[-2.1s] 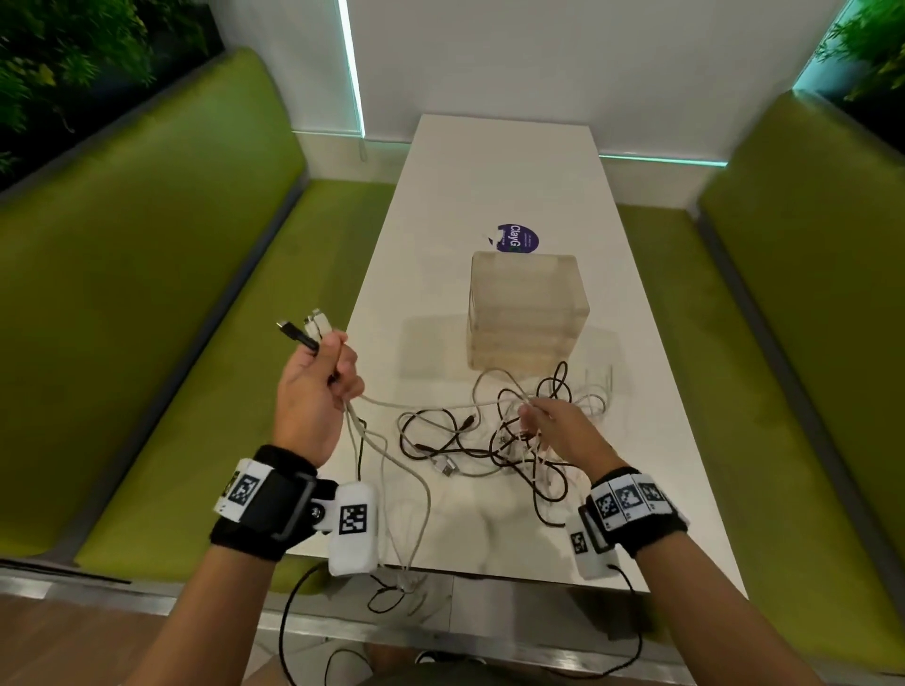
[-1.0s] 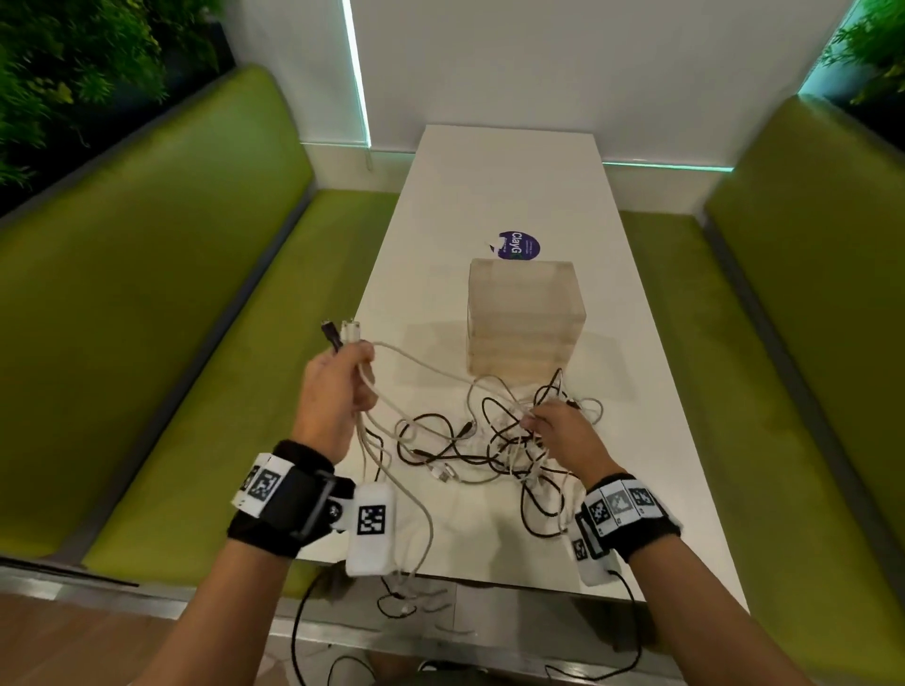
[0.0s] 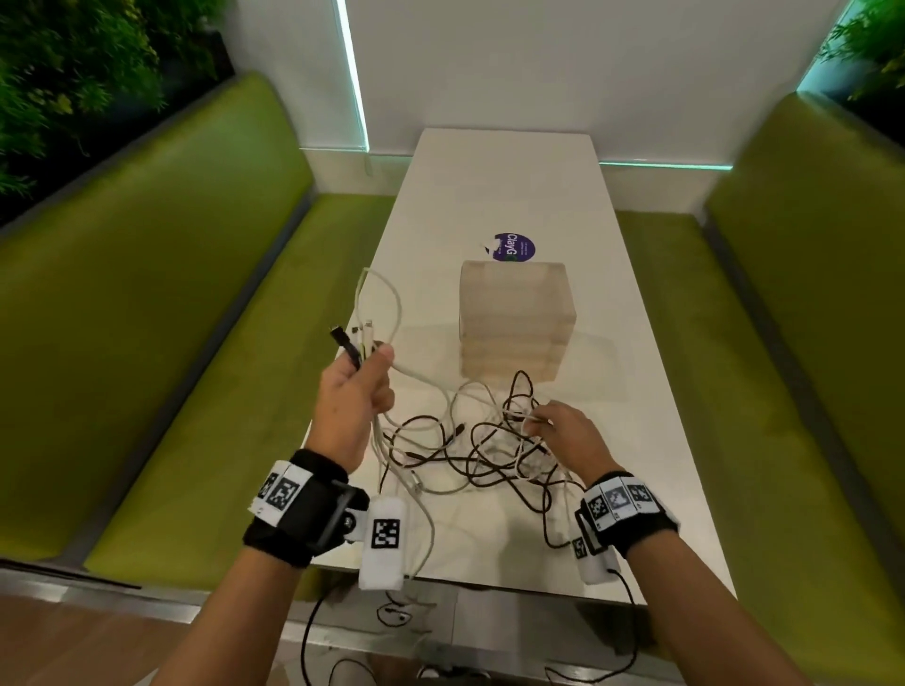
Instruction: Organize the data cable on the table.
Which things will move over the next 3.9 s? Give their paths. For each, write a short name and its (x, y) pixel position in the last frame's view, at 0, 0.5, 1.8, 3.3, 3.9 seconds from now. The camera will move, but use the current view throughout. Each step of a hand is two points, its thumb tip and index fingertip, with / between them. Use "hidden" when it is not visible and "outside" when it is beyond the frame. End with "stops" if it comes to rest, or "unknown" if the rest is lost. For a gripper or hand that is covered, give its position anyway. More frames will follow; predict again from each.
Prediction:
bundle of data cables: (368, 379) (368, 393) (416, 430) (345, 431) (346, 444)
grey-white data cable: (424, 382) (418, 399) (449, 412) (397, 545) (394, 546)
grey-white data cable: hidden hidden hidden (472, 449) (450, 445)
left hand: (389, 351)/(381, 365) (388, 367)/(381, 388) (453, 419)/(427, 437) (366, 396)/(365, 419) (365, 412)/(382, 423)
right hand: (532, 427)/(524, 435) (520, 417)/(509, 420) (527, 400)/(517, 381) (461, 574)/(434, 576) (451, 476)/(451, 478)

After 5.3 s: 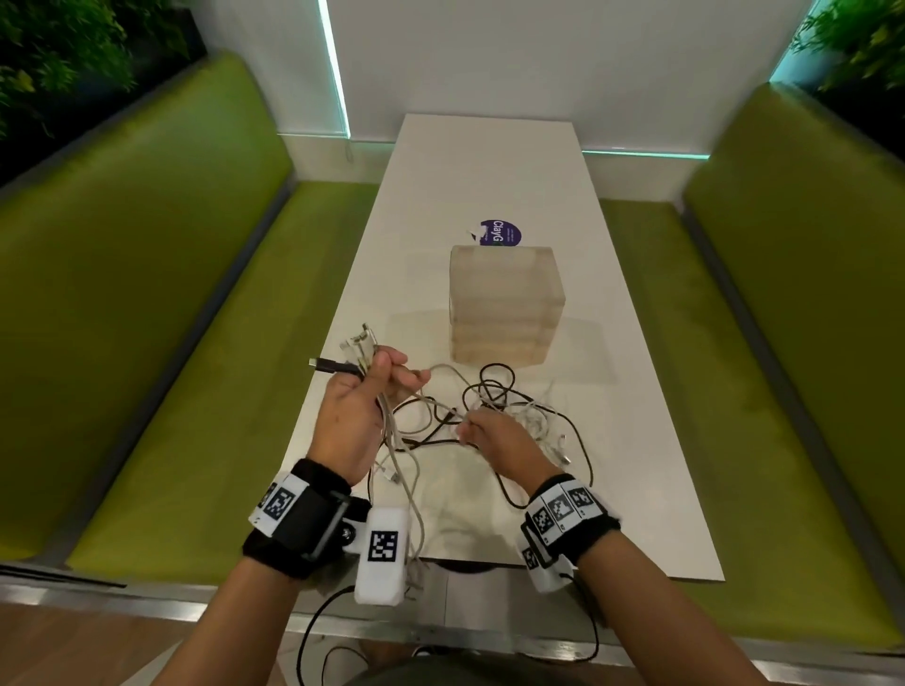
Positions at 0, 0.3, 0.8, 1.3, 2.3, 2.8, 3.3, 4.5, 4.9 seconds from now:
bundle of data cables: (373, 389) (325, 379) (431, 401) (355, 371) (424, 397) (385, 395) (449, 410) (451, 402) (433, 396)
grey-white data cable: (436, 396) (420, 398) (465, 406) (435, 372) (463, 423) (431, 399) (467, 438) (472, 425) (452, 426)
left hand: (386, 355)/(413, 371) (332, 339)/(352, 353) (464, 389)/(471, 398) (375, 347)/(368, 366) (450, 374)/(433, 403) (410, 364)/(408, 391) (479, 409)/(472, 423) (474, 398)/(465, 412) (452, 389)/(443, 402)
right hand: (462, 425)/(462, 441) (482, 398)/(486, 417) (466, 383)/(469, 409) (494, 397)/(494, 410) (485, 399)/(480, 401) (481, 388)/(476, 389) (480, 397)/(470, 395) (483, 394)/(469, 365) (463, 391)/(474, 392)

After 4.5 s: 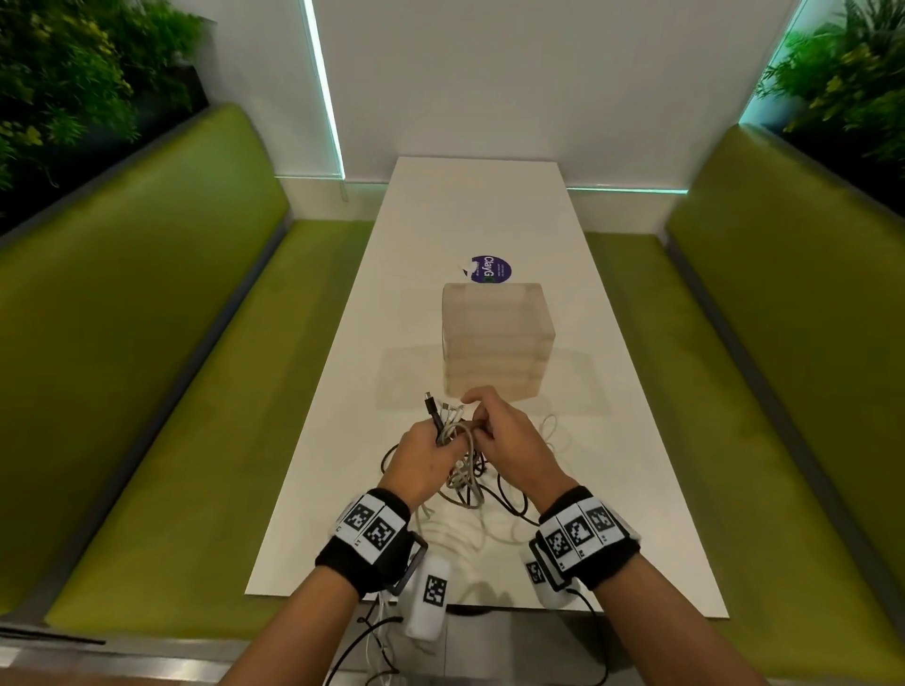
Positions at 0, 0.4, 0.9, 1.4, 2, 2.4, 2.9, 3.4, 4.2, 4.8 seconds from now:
bundle of data cables: (445, 440) (427, 435) (393, 425) (368, 429) (387, 448) (442, 468) (393, 448) (380, 445) (379, 450) (373, 456)
grey-white data cable: (465, 467) (446, 470) (419, 451) (396, 449) (409, 473) (447, 510) (456, 528) (436, 587) (401, 567) hidden
white data cable: hidden hidden hidden hidden hidden hidden (491, 453) (491, 453) (491, 453) (463, 452)
left hand: (469, 436)/(459, 450) (446, 428)/(437, 441) (407, 413)/(399, 429) (379, 417)/(382, 427) (406, 437)/(406, 450) (466, 474)/(451, 489) (417, 437)/(420, 432) (399, 420)/(405, 429) (397, 421)/(400, 434) (391, 433)/(390, 447)
right hand: (477, 431)/(463, 402) (457, 428)/(468, 428) (463, 442)/(473, 436) (493, 428)/(485, 423) (528, 430)/(515, 413) (450, 501)/(453, 403) (467, 500)/(461, 495) (462, 604)/(446, 597) (523, 467)/(506, 469) (484, 428)/(462, 419)

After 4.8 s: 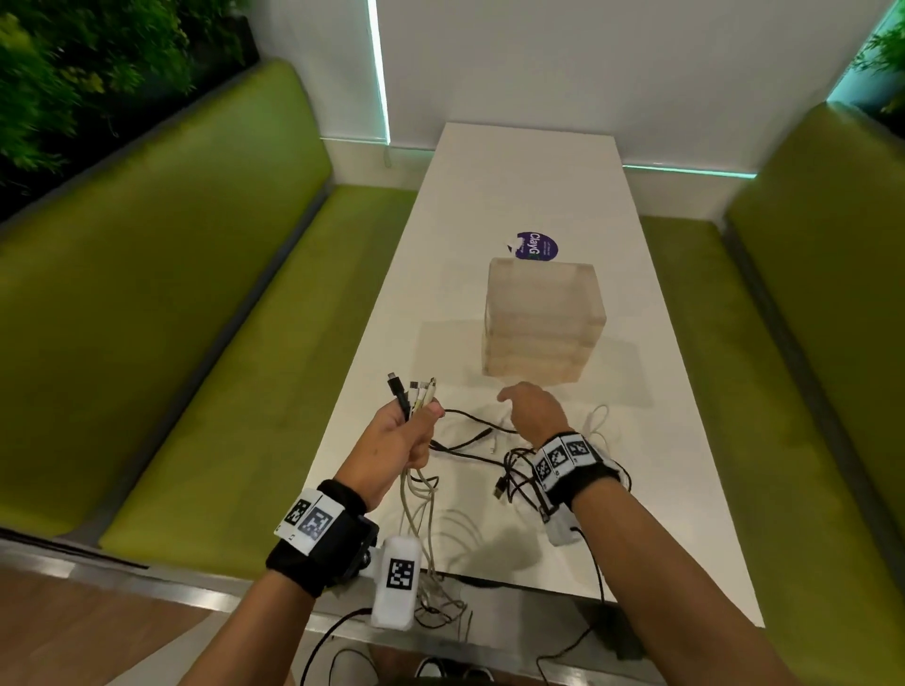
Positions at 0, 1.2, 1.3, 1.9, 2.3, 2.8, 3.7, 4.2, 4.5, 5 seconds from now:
bundle of data cables: (416, 427) (446, 418) (435, 403) (318, 346) (377, 373) (449, 398) (324, 346) (435, 379) (471, 393) (449, 386)
white data cable: (502, 431) (477, 424) (475, 420) (473, 359) (532, 403) (517, 398) (453, 337) (501, 411) (513, 403) (498, 394)
left hand: (435, 406)/(433, 419) (459, 384)/(484, 400) (444, 375)/(471, 396) (300, 295)/(322, 302) (383, 331)/(400, 349) (473, 363)/(477, 392) (315, 293)/(336, 316) (466, 352)/(469, 375) (517, 379)/(501, 388) (475, 368)/(463, 397)
right hand: (521, 409)/(499, 398) (462, 430)/(473, 437) (468, 447)/(478, 448) (586, 375)/(576, 375) (529, 399)/(527, 391) (504, 380)/(504, 379) (593, 392)/(586, 392) (531, 371)/(518, 350) (505, 375)/(506, 346) (504, 399)/(508, 396)

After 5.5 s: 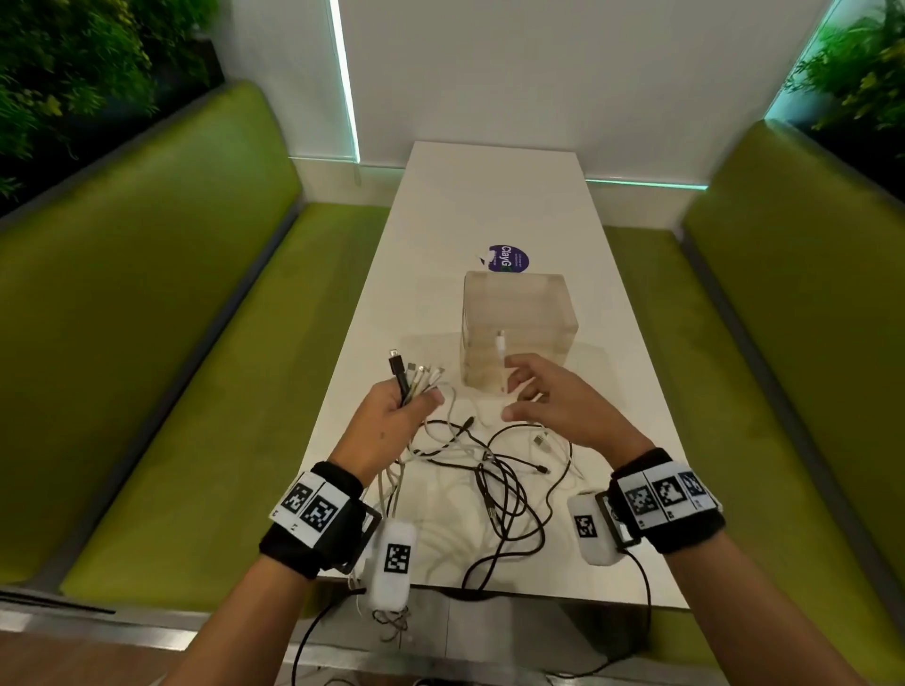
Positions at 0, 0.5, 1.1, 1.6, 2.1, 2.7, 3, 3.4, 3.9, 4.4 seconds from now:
bundle of data cables: (410, 405) (431, 429) (404, 426) (398, 429) (394, 432) (408, 438) (414, 434) (414, 428) (422, 416) (432, 420)
white data cable: (467, 424) (481, 464) (458, 542) (438, 567) (424, 538) hidden hidden hidden hidden hidden
short white data cable: (549, 450) (549, 450) (549, 450) (549, 450) (561, 450) (573, 420) (572, 413) (595, 399) (553, 433) (504, 442)
left hand: (440, 390)/(415, 415) (471, 418)/(466, 427) (431, 402)/(429, 422) (424, 400)/(424, 420) (421, 400)/(417, 428) (440, 410)/(434, 434) (442, 413)/(430, 434) (435, 394)/(449, 431) (433, 384)/(459, 401) (439, 393)/(464, 388)
right hand: (501, 413)/(499, 367) (470, 449)/(468, 453) (451, 571)/(431, 521) (458, 684)/(436, 639) (555, 438)/(554, 435) (572, 454)/(565, 436) (570, 452)/(565, 445) (586, 344)/(598, 337) (511, 373)/(513, 362) (443, 379)/(452, 375)

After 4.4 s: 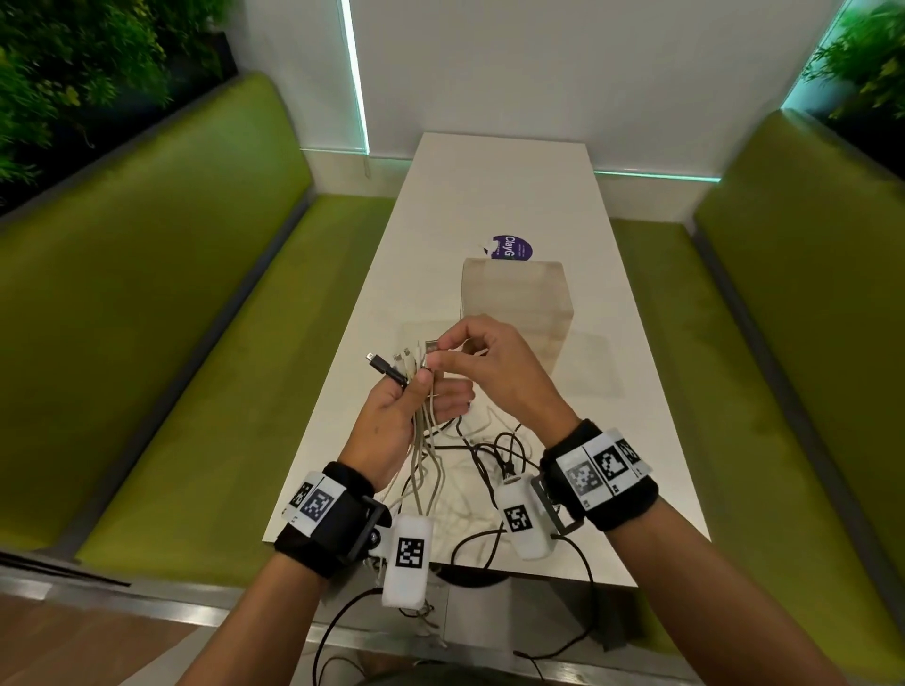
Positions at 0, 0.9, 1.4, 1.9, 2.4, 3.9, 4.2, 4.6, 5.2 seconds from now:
bundle of data cables: (419, 396) (316, 380) (328, 383) (343, 398) (398, 401) (291, 350) (403, 396) (409, 389) (409, 398)
black data cable: (488, 467) (488, 467) (488, 467) (478, 473) (477, 468) (478, 437) (472, 444) (481, 438) (468, 450)
short white data cable: (460, 396) (446, 399) (394, 504) (379, 493) hidden hidden hidden hidden hidden
left hand: (426, 370)/(452, 366) (319, 342)/(330, 351) (331, 345)/(343, 354) (347, 360)/(367, 367) (413, 376)/(430, 388) (286, 310)/(299, 320) (437, 370)/(430, 393) (439, 363)/(433, 384) (440, 377)/(430, 403)
right hand: (429, 356)/(439, 352) (539, 398)/(548, 407) (439, 568)/(447, 567) (506, 454)/(503, 447) (481, 392)/(470, 396) (512, 406)/(520, 419) (487, 385)/(476, 392) (493, 403)/(505, 414) (472, 394)/(471, 398)

